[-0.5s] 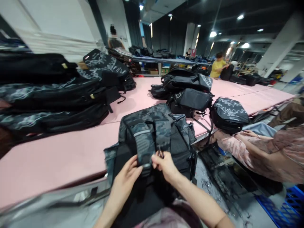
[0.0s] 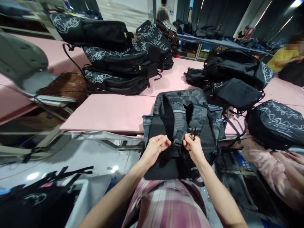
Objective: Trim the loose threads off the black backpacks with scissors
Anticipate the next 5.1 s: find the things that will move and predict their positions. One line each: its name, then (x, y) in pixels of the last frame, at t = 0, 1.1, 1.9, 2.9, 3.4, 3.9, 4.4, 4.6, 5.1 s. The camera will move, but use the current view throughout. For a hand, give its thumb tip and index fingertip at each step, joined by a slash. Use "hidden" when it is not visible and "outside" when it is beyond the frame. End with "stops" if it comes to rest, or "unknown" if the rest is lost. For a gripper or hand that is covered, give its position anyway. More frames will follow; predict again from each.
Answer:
grey camouflage backpack: (181, 132) (179, 130) (173, 131) (182, 136) (186, 136) (185, 136) (178, 137) (177, 138) (177, 142)
small thread scissors: (193, 136) (187, 129) (196, 132) (212, 160) (218, 160) (220, 160) (223, 151) (226, 152) (252, 147)
left hand: (170, 138)/(169, 143) (150, 160)/(157, 160) (143, 156)/(146, 153) (194, 129)/(187, 115) (181, 114)/(179, 107) (179, 114)/(177, 108) (147, 135)/(146, 129) (141, 139)/(141, 133) (132, 129)/(129, 113)
right hand: (184, 135)/(185, 143) (180, 128)/(182, 132) (192, 130)/(189, 133) (205, 158)/(204, 153) (210, 161)/(207, 162) (211, 163)/(206, 161) (219, 150)/(218, 149) (223, 149)/(223, 155) (239, 140)/(236, 146)

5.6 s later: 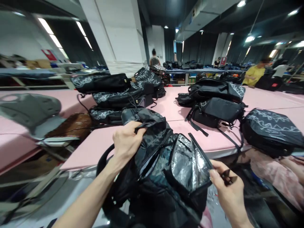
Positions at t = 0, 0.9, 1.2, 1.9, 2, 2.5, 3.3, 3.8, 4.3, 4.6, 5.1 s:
grey camouflage backpack: (157, 168) (173, 123) (175, 123) (180, 128) (179, 128) (181, 127) (181, 124) (183, 122) (183, 123) (180, 124) (183, 125)
small thread scissors: (227, 177) (209, 158) (208, 153) (210, 159) (212, 160) (195, 111) (204, 108) hidden hidden hidden (192, 115)
left hand: (145, 126)/(146, 124) (148, 94)/(150, 94) (157, 88)/(159, 88) (172, 116)/(176, 118) (169, 116)/(173, 118) (169, 115)/(172, 117) (171, 116)/(173, 120) (172, 120)/(177, 124) (172, 121)/(177, 125) (154, 119)/(158, 125) (171, 119)/(170, 117)
right hand: (208, 169)/(205, 164) (195, 156)/(195, 147) (193, 150)/(194, 143) (195, 155)/(194, 149) (198, 160)/(195, 153) (189, 111)/(190, 114) (202, 111)/(202, 104) (188, 113)/(186, 113) (187, 113)/(185, 115) (187, 115)/(185, 116) (188, 119)/(186, 113)

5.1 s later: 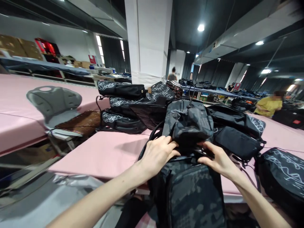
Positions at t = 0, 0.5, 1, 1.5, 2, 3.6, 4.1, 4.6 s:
grey camouflage backpack: (190, 163) (181, 162) (178, 160) (177, 158) (179, 157) (188, 162) (136, 161) (138, 172)
small thread scissors: (203, 152) (191, 170) (195, 164) (198, 158) (196, 157) (152, 154) (204, 157) (191, 150)
left hand: (178, 152)/(177, 148) (166, 143)/(168, 142) (166, 135)/(169, 136) (167, 132)/(171, 133) (160, 149)/(158, 147) unknown
right hand: (198, 156)/(195, 146) (193, 167)/(179, 168) (188, 163)/(183, 168) (194, 153)/(186, 152) (192, 155)/(186, 156) (162, 158)/(157, 155) (195, 156)/(192, 156) (183, 149)/(184, 151)

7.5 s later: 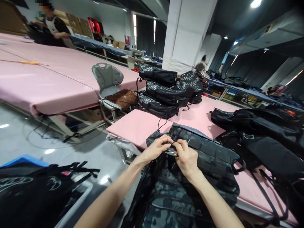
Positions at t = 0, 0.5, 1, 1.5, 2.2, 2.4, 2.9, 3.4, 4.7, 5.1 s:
grey camouflage backpack: (188, 181) (191, 174) (189, 173) (192, 177) (195, 176) (195, 177) (198, 177) (197, 174) (189, 175) (190, 177)
small thread scissors: (174, 149) (185, 149) (200, 141) (202, 142) (205, 153) (216, 152) (213, 132) (209, 132) (257, 170) (248, 170)
left hand: (171, 146)/(173, 146) (174, 145)/(174, 147) (176, 146)/(176, 149) (176, 145)/(177, 148) (190, 126)/(189, 123) (194, 132)/(194, 133) (197, 133)/(196, 133) (196, 133)/(196, 133) (186, 131)/(179, 128) (189, 130)/(180, 129)
right hand: (177, 150)/(172, 146) (181, 148)/(180, 147) (192, 140)/(190, 142) (194, 141)/(191, 142) (198, 148)/(194, 149) (207, 148)/(206, 143) (206, 133)/(205, 130) (204, 132)/(202, 130) (251, 168)/(248, 166) (242, 168)/(239, 166)

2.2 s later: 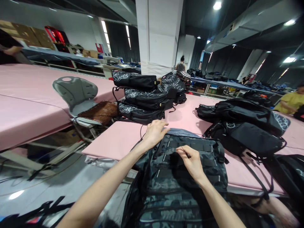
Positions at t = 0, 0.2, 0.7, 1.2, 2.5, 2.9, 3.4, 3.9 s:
grey camouflage backpack: (181, 181) (181, 181) (182, 181) (181, 179) (177, 180) (179, 181) (178, 184) (175, 160)
small thread scissors: (186, 154) (197, 150) (192, 131) (188, 131) (239, 156) (232, 158) (233, 168) (268, 162)
left hand: (169, 129)/(169, 126) (175, 134)/(175, 135) (175, 135)/(176, 135) (174, 135)/(176, 135) (168, 134)/(163, 132) (171, 133)/(164, 133) (178, 136)/(172, 134) unknown
right hand: (179, 150)/(175, 152) (189, 148)/(188, 143) (185, 132)/(183, 131) (184, 132)/(181, 130) (234, 156)/(232, 154) (227, 158)/(225, 156) (225, 167)/(223, 168) (251, 155)/(247, 155)

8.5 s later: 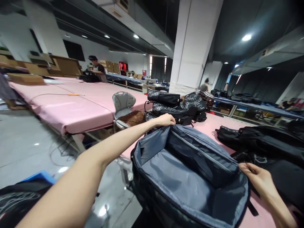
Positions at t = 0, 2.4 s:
grey camouflage backpack: (188, 177) (191, 149)
left hand: (174, 124)/(175, 125) (168, 150)/(165, 143)
right hand: (239, 164)/(238, 165) (210, 197)/(207, 205)

